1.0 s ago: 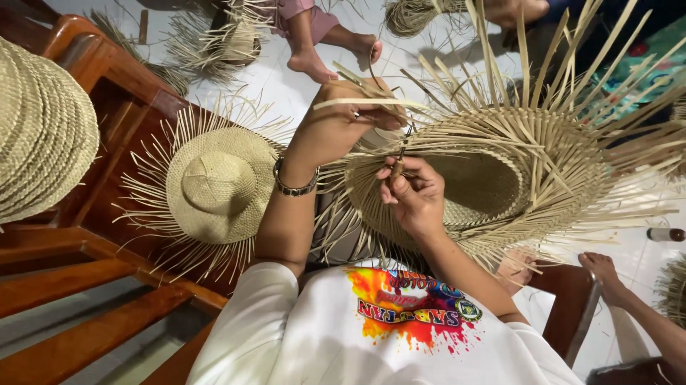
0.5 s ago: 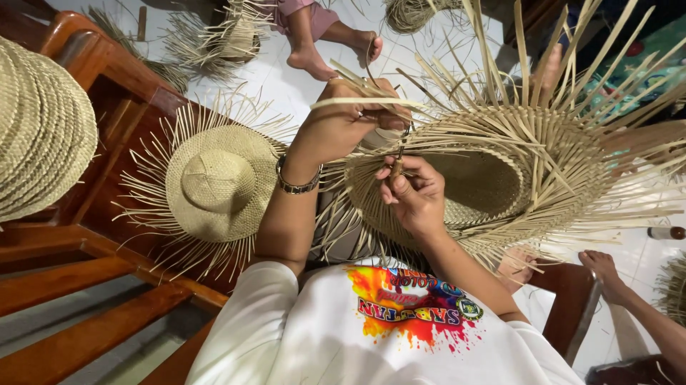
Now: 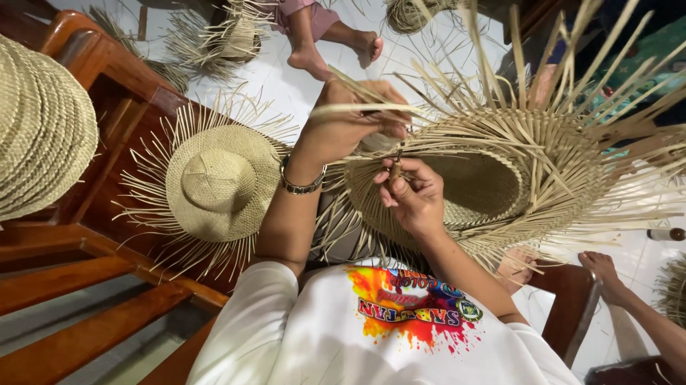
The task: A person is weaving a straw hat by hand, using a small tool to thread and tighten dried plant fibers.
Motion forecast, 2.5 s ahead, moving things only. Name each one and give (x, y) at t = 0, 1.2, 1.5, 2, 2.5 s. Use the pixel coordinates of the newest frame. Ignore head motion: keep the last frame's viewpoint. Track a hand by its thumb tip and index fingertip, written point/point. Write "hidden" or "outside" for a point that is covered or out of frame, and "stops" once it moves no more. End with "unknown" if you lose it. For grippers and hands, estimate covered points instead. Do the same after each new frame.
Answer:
wooden-handled latch hook tool: (396, 169) (402, 161) (397, 158) (378, 179) (359, 215)
large unfinished straw hat: (477, 181) (475, 176) (471, 176) (469, 174) (464, 170)
left hand: (410, 121)/(407, 118) (407, 146)/(402, 129) (404, 136)/(402, 127) (405, 119)/(403, 119) (404, 109)/(403, 100)
right hand: (396, 178)/(389, 160) (399, 171)/(410, 159) (395, 169)/(398, 167) (374, 176)/(371, 166) (361, 208)/(351, 203)

